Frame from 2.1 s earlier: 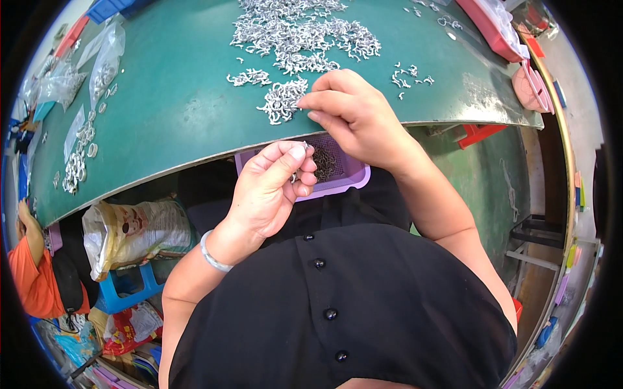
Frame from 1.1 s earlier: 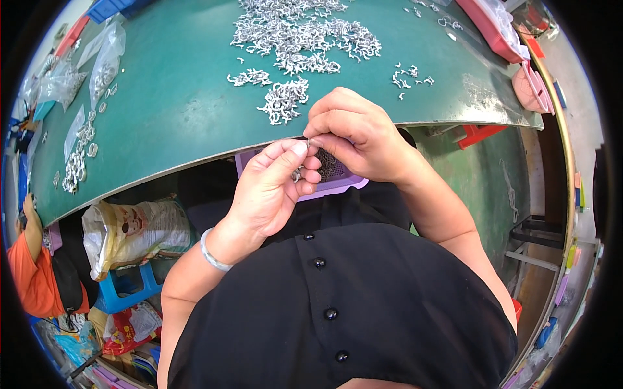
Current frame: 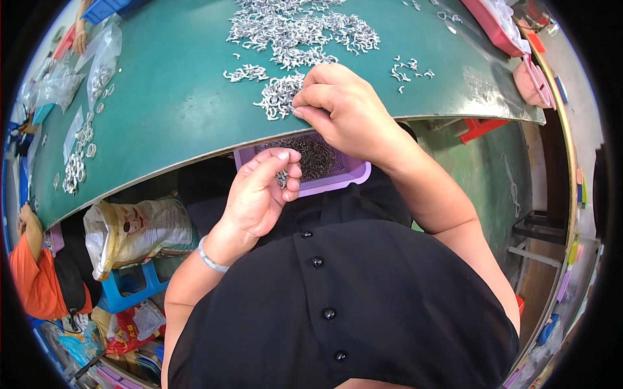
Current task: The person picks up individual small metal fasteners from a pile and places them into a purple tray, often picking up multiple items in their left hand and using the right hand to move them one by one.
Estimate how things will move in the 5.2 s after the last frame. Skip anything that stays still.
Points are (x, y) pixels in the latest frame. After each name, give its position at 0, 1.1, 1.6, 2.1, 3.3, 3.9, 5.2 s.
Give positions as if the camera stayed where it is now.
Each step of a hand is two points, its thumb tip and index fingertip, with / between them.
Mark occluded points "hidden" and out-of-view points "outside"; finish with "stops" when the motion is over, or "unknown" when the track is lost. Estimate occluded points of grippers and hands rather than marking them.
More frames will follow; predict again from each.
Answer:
bunch of small metal fasteners: (282, 178) (290, 171) (286, 173) (289, 178) (293, 166) (291, 170) (294, 166)
small curved metal fastener: (294, 110) (303, 141) (296, 151) hidden hidden hidden hidden
left hand: (281, 153)/(294, 155) (285, 136)/(303, 148) (283, 148)/(284, 159) (296, 160)/(287, 160) (289, 138)/(310, 137) (289, 146)/(302, 146) (288, 134)/(309, 139)
right hand: (303, 109)/(303, 103) (315, 142)/(318, 134) (301, 114)/(302, 106) (301, 109)/(302, 106) (316, 110)/(315, 107) (298, 121)/(300, 112) (312, 135)/(313, 129)

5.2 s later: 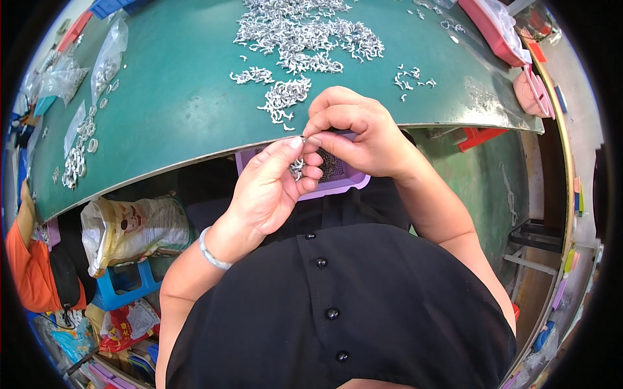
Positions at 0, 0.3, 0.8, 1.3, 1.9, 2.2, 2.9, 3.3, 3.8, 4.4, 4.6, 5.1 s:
bunch of small metal fasteners: (297, 169) (294, 172) (293, 176) (290, 172) (288, 175) (287, 177) (286, 178) (286, 175) (289, 177) (291, 178) stops
small curved metal fastener: hidden hidden (294, 120) (297, 143) (300, 150) (301, 151) hidden hidden hidden hidden hidden hidden
small curved metal fastener: (288, 128) (288, 128) (288, 128) (288, 128) (288, 128) (288, 128) (291, 132) (294, 147) hidden hidden hidden hidden
left hand: (291, 138)/(312, 144) (292, 146)/(304, 149) (292, 161)/(304, 151) (280, 140)/(302, 148) (289, 148)/(298, 146) (289, 151)/(297, 148) (286, 152)/(296, 150) (286, 148)/(294, 151) (289, 155)/(289, 158) (296, 168)/(283, 169) (295, 171)/(291, 162) (293, 164)/(299, 155)
right hand: (316, 140)/(317, 133) (309, 124)/(308, 117) (302, 117)/(302, 113) (309, 141)/(296, 124) (308, 149)/(291, 122) (305, 137)/(298, 121) (301, 133)/(303, 128) (304, 146)/(304, 139) (295, 119)/(297, 114) (310, 110)/(308, 104) (311, 113)/(307, 105) (320, 122)/(321, 119)

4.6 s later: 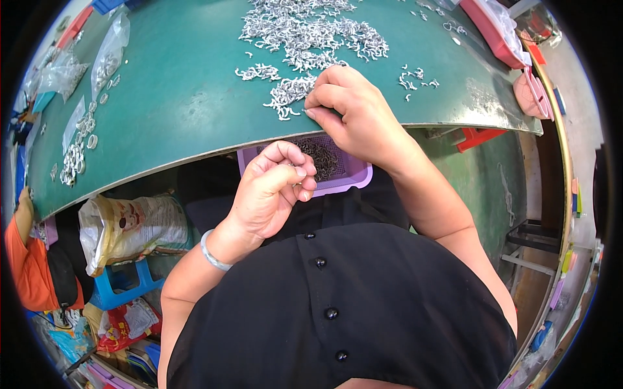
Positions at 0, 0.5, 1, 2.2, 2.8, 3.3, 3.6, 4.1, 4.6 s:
small curved metal fastener: (306, 111) (313, 118) (311, 124) hidden hidden hidden hidden hidden hidden
small curved metal fastener: hidden hidden hidden (291, 115) (300, 142) hidden hidden hidden hidden
small curved metal fastener: hidden hidden hidden hidden hidden hidden (284, 121) (300, 140) (296, 149)
left hand: (300, 168)/(296, 159) (298, 161)/(305, 152) (300, 158)/(306, 153) (288, 156)/(286, 161) (288, 143)/(298, 149) (288, 154)/(283, 160) (293, 162)/(281, 165) (287, 155)/(294, 146) (286, 148)/(287, 154)
right hand: (316, 110)/(313, 103) (325, 120)/(327, 117) (322, 132)/(322, 127) (300, 117)/(301, 112) (309, 136)/(308, 132) (293, 116)/(297, 113) (294, 119)/(300, 115) (309, 146)/(315, 138) (303, 125)/(303, 115)

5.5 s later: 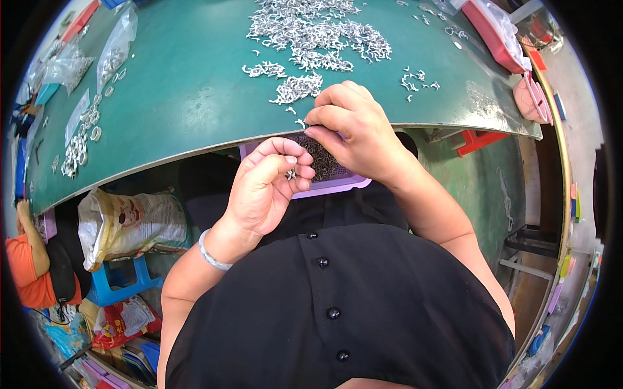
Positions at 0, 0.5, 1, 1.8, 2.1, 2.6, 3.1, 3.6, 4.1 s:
small curved metal fastener: hidden (317, 125) (312, 149) hidden hidden hidden hidden hidden hidden
small curved metal fastener: (300, 123) (300, 123) (300, 123) (316, 129) (310, 138) hidden hidden hidden hidden
small curved metal fastener: (290, 110) (290, 110) (290, 110) (290, 110) (290, 110) (298, 124) (315, 127) (311, 136) hidden
left hand: (288, 157)/(295, 148) (294, 145)/(310, 144) (299, 142)/(304, 148) (296, 142)/(313, 138) (294, 137)/(301, 146) (290, 149)/(283, 158) (297, 150)/(307, 140) (298, 136)/(304, 146) (302, 151)/(291, 154)
right hand: (314, 132)/(315, 122) (328, 120)/(329, 122) (315, 134)/(316, 125) (324, 120)/(326, 124) (315, 127)/(317, 124) (312, 133)/(311, 127) (324, 118)/(325, 121) (323, 115)/(325, 117) (326, 108)/(319, 100)

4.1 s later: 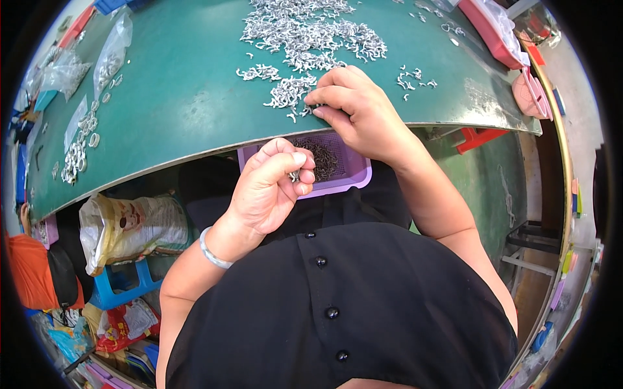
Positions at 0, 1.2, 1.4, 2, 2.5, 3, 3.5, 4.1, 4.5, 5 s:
bunch of small metal fasteners: (294, 175) (301, 173) (299, 166) (298, 169) (301, 170) stops
small curved metal fastener: hidden (322, 112) (316, 121) (307, 153) hidden hidden hidden hidden hidden hidden
small curved metal fastener: hidden hidden hidden hidden (330, 108) (330, 110) (323, 144) (315, 160) hidden hidden
small curved metal fastener: hidden hidden hidden (322, 107) (322, 107) (322, 107) (322, 107) (325, 109) (326, 114) (321, 146)
left hand: (297, 154)/(286, 157) (304, 148)/(316, 140) (297, 137)/(316, 134) (299, 143)/(303, 149) (296, 151)/(311, 146) (301, 149)/(313, 147) (306, 136)/(319, 142) (308, 146)/(305, 151) (304, 145)/(321, 142) (306, 138)/(313, 147)
right hand: (321, 109)/(314, 102) (331, 105)/(322, 106) (326, 114)/(317, 118) (333, 104)/(328, 100) (337, 107)/(336, 102) (340, 102)/(341, 107) (330, 133)/(331, 134) (332, 106)/(329, 100) (335, 103)/(334, 108) (324, 119)/(321, 116)

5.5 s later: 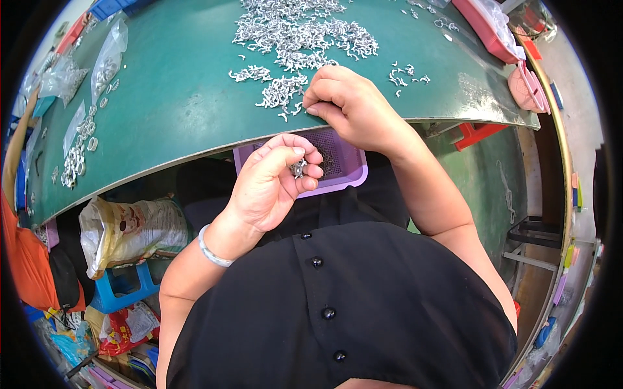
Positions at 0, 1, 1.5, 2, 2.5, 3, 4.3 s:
small curved metal fastener: (306, 110) (318, 116) (313, 126) (308, 137) hidden hidden hidden
left hand: (298, 147)/(305, 147) (301, 143)/(314, 138) (296, 131)/(317, 135) (294, 131)/(303, 145) (297, 138)/(296, 155) (307, 152)/(309, 144) (289, 144)/(307, 141)
right hand: (315, 107)/(315, 102) (319, 100)/(326, 113) (313, 108)/(328, 122) (310, 110)/(314, 111) (312, 101)/(313, 97) (316, 104)/(320, 102) (313, 103)/(315, 103)

